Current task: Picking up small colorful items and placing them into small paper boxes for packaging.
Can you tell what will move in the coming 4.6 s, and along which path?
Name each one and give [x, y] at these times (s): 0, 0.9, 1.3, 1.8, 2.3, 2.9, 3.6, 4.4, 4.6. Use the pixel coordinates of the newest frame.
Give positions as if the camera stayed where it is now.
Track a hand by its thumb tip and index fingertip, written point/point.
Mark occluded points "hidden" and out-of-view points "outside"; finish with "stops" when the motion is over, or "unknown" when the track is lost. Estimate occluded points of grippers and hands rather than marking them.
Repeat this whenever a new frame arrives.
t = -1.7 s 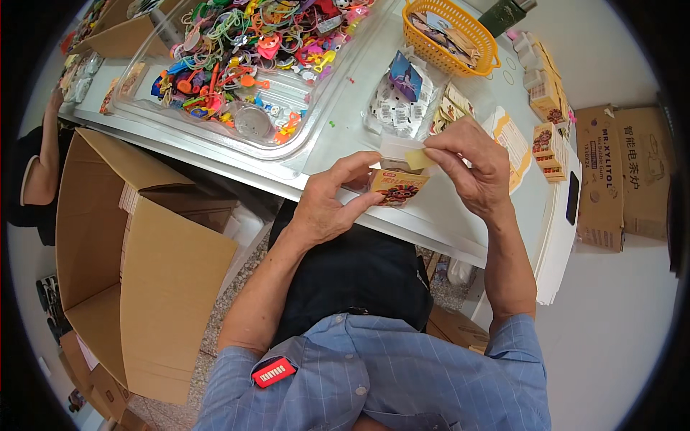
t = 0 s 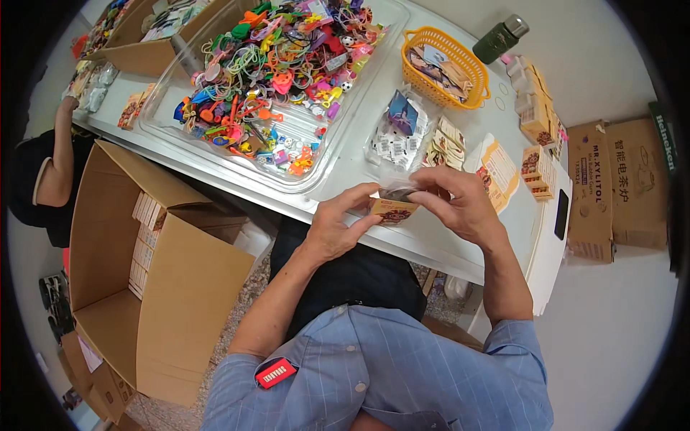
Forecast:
small orange plastic toy: [267, 114] [267, 114] [267, 114] hidden hidden [407, 159] [399, 193] [392, 220] [394, 219]
left hand: [378, 222]/[376, 186] [371, 213]/[371, 177] [372, 214]/[374, 179] [379, 217]/[378, 184] [381, 221]/[384, 189] [377, 219]/[381, 189] [372, 221]/[374, 191] [369, 210]/[378, 203] [376, 213]/[381, 205]
right hand: [417, 196]/[415, 183] [420, 190]/[413, 180] [434, 177]/[432, 168] [287, 129]/[279, 123] [282, 116]/[292, 111] [415, 167]/[414, 159] [429, 197]/[424, 189] [409, 216]/[402, 206] [409, 216]/[402, 203]

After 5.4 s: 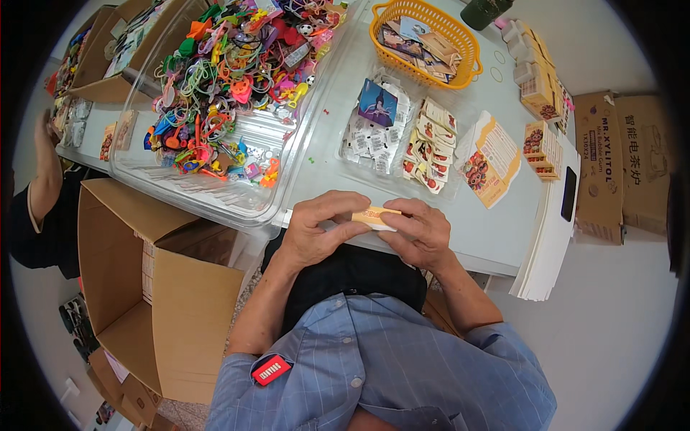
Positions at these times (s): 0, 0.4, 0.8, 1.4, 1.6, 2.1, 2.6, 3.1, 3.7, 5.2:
small yellow printed paper box: [374, 219] [374, 219] [379, 218] [381, 216] [374, 217] [533, 138] stops
small yellow printed paper box: [488, 159] [488, 159] [488, 159] [488, 159] [488, 159] [488, 159] [488, 159] [494, 159] [413, 244] [370, 226]
left hand: [362, 230]/[364, 209] [368, 225]/[370, 212] [369, 218]/[375, 211] [363, 227]/[372, 216] [358, 224]/[366, 214] [351, 204]/[350, 182] [351, 204]/[350, 191] [352, 205]/[350, 195] [409, 304]/[400, 175] [350, 227]/[353, 208]
right hand: [382, 233]/[385, 216] [387, 227]/[385, 214] [390, 222]/[386, 211] [386, 231]/[387, 216] [377, 235]/[390, 202] [536, 147]/[546, 151] [531, 131]/[542, 128] [481, 186]/[505, 166] [423, 239]/[428, 213] [382, 233]/[386, 215]

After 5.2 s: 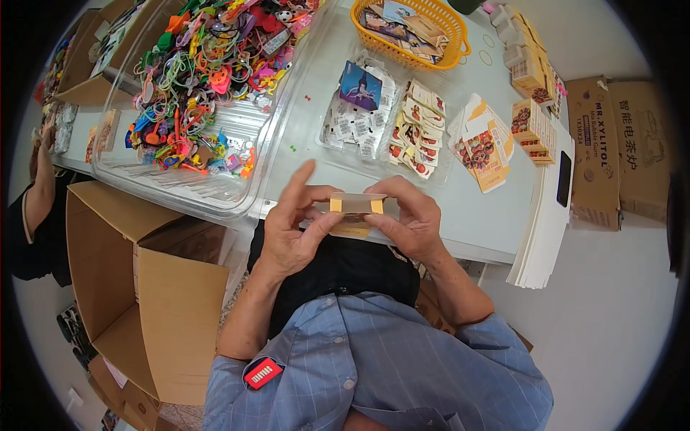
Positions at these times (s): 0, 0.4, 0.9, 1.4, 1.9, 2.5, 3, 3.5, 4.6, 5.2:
small yellow printed paper box: [355, 213] [357, 215] [359, 213] [360, 227] [344, 215] [357, 192] [359, 196] stops
picture card with a dark figure: hidden hidden hidden hidden hidden [432, 32] [369, 166] [367, 183] [364, 179] [365, 176]
left hand: [336, 217]/[339, 197] [343, 220]/[347, 202] [342, 218]/[347, 205] [331, 212]/[328, 190] [328, 210]/[316, 187] [342, 215]/[338, 182] [341, 217]/[340, 170] [346, 215]/[339, 167] stops
right hand: [370, 222]/[374, 202] [375, 221]/[372, 207] [377, 219]/[372, 208] [375, 241]/[378, 229] [372, 258]/[370, 256] [420, 22]/[430, 23] [407, 153]/[395, 137] [395, 159]/[385, 139] [448, 112]/[443, 98] [453, 116]/[450, 101]

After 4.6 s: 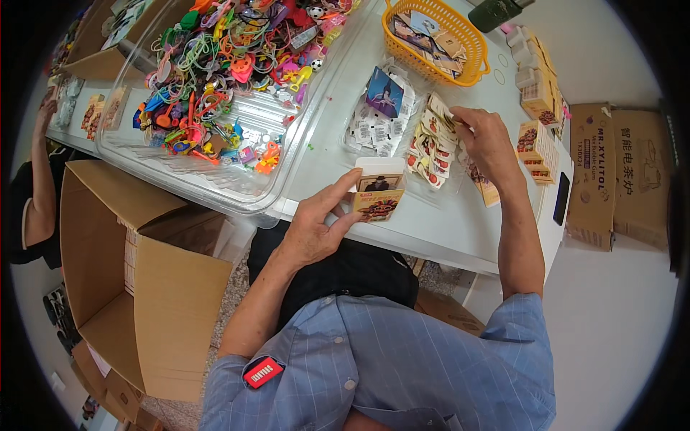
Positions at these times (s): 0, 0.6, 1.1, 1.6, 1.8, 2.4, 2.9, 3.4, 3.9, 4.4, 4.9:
small pale yellow packet: hidden hidden hidden [458, 120] [444, 141] [404, 153] hidden hidden hidden hidden hidden
right hand: [462, 126]/[459, 111] [467, 130]/[466, 115] [461, 130]/[460, 125] [465, 125]/[464, 119] [455, 145]/[451, 137] [410, 155]/[403, 141] [393, 75]/[393, 63] [413, 171]/[409, 155] [414, 171]/[408, 161] [396, 144]/[394, 129] [395, 141]/[391, 122]

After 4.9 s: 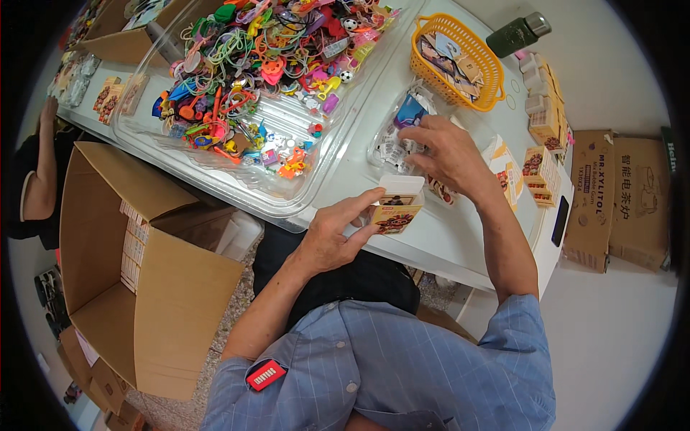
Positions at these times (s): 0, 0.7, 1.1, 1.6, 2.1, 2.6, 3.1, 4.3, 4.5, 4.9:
small white sachet: hidden [415, 135] [429, 130] [405, 197] hidden hidden hidden hidden hidden hidden
ridged orange plastic toy: [294, 163] [294, 163] [294, 163] [294, 163] [294, 163] [287, 164] [348, 86] [394, 210] [398, 213] [392, 218]
left hand: [374, 230]/[381, 189] [374, 230]/[381, 189] [373, 230]/[379, 186] [374, 229]/[379, 185] [378, 229]/[384, 190] [379, 229]/[387, 191] [377, 228]/[384, 190] [374, 228]/[382, 195] [375, 228]/[392, 198] [369, 231]/[388, 202]
right hand: [413, 158]/[411, 140] [425, 142]/[426, 137] [435, 133]/[433, 134] [420, 202]/[420, 193] [318, 138]/[303, 124] [300, 156]/[298, 150] [352, 110]/[350, 107] [423, 203]/[417, 188] [440, 200]/[428, 190] [421, 225]/[413, 211]

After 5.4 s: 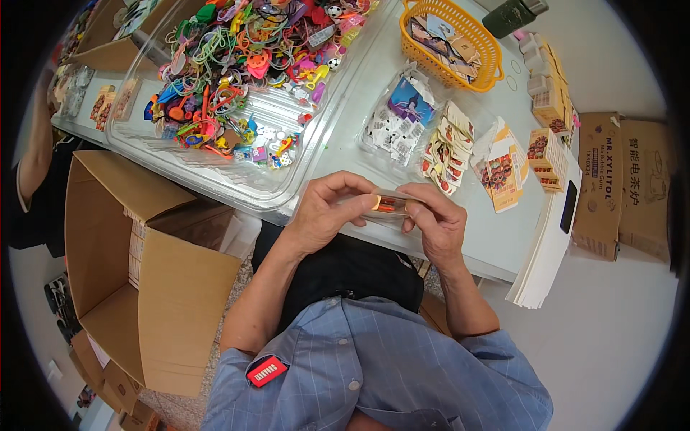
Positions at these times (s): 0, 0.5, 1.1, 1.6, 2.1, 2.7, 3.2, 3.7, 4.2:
small yellow printed paper box: [389, 208] [398, 214] [395, 202] [396, 206] [398, 208] [413, 219] [556, 207] stops
left hand: [366, 198]/[376, 191] [371, 210]/[381, 197] [375, 212]/[381, 192] [382, 207]/[388, 193] [377, 212]/[387, 200] [376, 215]/[382, 192] [352, 192]/[355, 181] [355, 192]/[357, 183] [358, 194]/[357, 186]
right hand: [410, 207]/[401, 193] [398, 226]/[402, 205] [397, 217]/[400, 201] [406, 215]/[405, 199] [403, 220]/[404, 205] [428, 237]/[445, 226] [555, 214]/[557, 222] [551, 207]/[559, 213] [491, 190]/[524, 170]

